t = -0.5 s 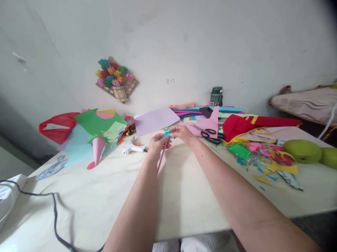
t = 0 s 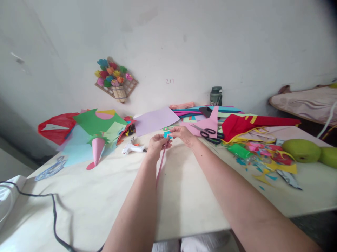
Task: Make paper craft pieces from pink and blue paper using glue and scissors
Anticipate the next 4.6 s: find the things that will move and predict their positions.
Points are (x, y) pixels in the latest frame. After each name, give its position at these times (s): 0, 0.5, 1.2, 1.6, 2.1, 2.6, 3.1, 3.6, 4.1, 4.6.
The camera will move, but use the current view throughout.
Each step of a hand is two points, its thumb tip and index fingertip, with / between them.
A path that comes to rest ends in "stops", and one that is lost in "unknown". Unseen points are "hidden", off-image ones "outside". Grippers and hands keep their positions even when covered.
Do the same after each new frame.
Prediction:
pink paper stick with blue flower: (162, 157) (165, 162) (162, 159) (162, 160) (162, 159) (162, 151) (160, 155) (163, 142) stops
left hand: (171, 138)/(168, 137) (172, 138)/(166, 134) (173, 138)/(168, 142) (173, 138)/(169, 142) (173, 140)/(170, 144) (169, 138)/(168, 141) (165, 136)/(164, 137) (164, 138)/(164, 137) stops
right hand: (170, 134)/(170, 133) (170, 135)/(170, 138) (171, 134)/(170, 137) (170, 136)/(171, 139) (171, 134)/(170, 138) (174, 126)/(175, 131) (172, 129)/(171, 126) (170, 134)/(167, 131) (168, 136)/(168, 135) (168, 134)/(168, 134)

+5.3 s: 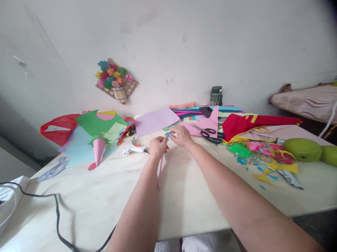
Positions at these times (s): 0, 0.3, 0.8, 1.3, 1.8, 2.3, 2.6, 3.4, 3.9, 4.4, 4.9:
pink paper stick with blue flower: (161, 160) (164, 159) (160, 154) (157, 154) (155, 153) (156, 150) (153, 150) (153, 147) (156, 137) (149, 131) (147, 138)
left hand: (168, 137)/(169, 142) (167, 138)/(169, 139) (160, 131)/(162, 132) (158, 130)/(160, 136) (150, 129)/(157, 136) (140, 130)/(149, 141) (136, 131)/(146, 141) (137, 132)/(146, 138) (154, 131)/(156, 135) (146, 123)/(147, 127) (144, 124)/(147, 129)
right hand: (170, 135)/(169, 134) (168, 135)/(167, 130) (184, 123)/(182, 126) (175, 124)/(175, 130) (162, 133)/(164, 137) (162, 135)/(163, 139) (161, 137)/(167, 140) (153, 144)/(157, 151) (154, 141)/(158, 147) (156, 143)/(159, 146) (152, 147)/(155, 149)

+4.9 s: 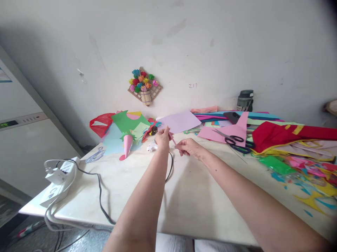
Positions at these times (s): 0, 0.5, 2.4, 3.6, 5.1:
pink paper stick with blue flower: (171, 138) (167, 139) (139, 147) stops
right hand: (175, 147)/(178, 149) (173, 152)/(175, 156) (184, 140)/(187, 146) (209, 132)/(207, 129) unknown

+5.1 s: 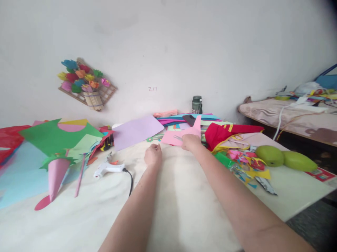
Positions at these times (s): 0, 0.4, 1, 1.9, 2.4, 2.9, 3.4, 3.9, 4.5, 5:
pink paper sheet: hidden (187, 129) (178, 122) (187, 125) (185, 126) stops
black-handled scissors: hidden (181, 137) (185, 125) (187, 129) (197, 141) (190, 145) stops
left hand: (159, 145)/(159, 148) (159, 145)/(160, 148) (159, 146)/(159, 146) (159, 147)/(159, 145) (157, 144)/(158, 147) (149, 143)/(152, 144) (133, 139)/(137, 138) (149, 139)/(152, 144) (136, 141)/(143, 140) (146, 129)/(149, 125)

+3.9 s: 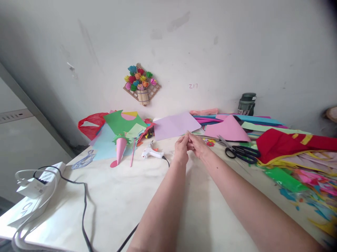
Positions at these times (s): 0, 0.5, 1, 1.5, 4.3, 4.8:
light blue paper sheet: (105, 145) (105, 145) (105, 145) (105, 145) (108, 140) (101, 131)
left hand: (189, 134)/(190, 140) (176, 133)/(182, 134) (187, 124)/(189, 121) unknown

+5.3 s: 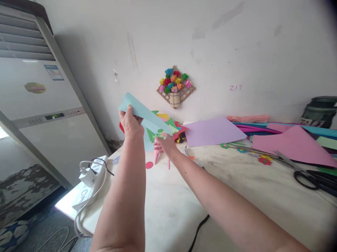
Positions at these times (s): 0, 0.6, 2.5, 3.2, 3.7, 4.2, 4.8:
light blue paper sheet: (146, 115) (256, 130) (276, 188) (272, 201) (241, 172) (247, 159) (236, 152)
white glue gun: (194, 159) (194, 159) (174, 157) (170, 160) stops
left hand: (131, 105)/(129, 106) (202, 136)/(201, 136) (177, 167)/(179, 163) (232, 160)/(228, 165) (202, 152)/(201, 159) unknown

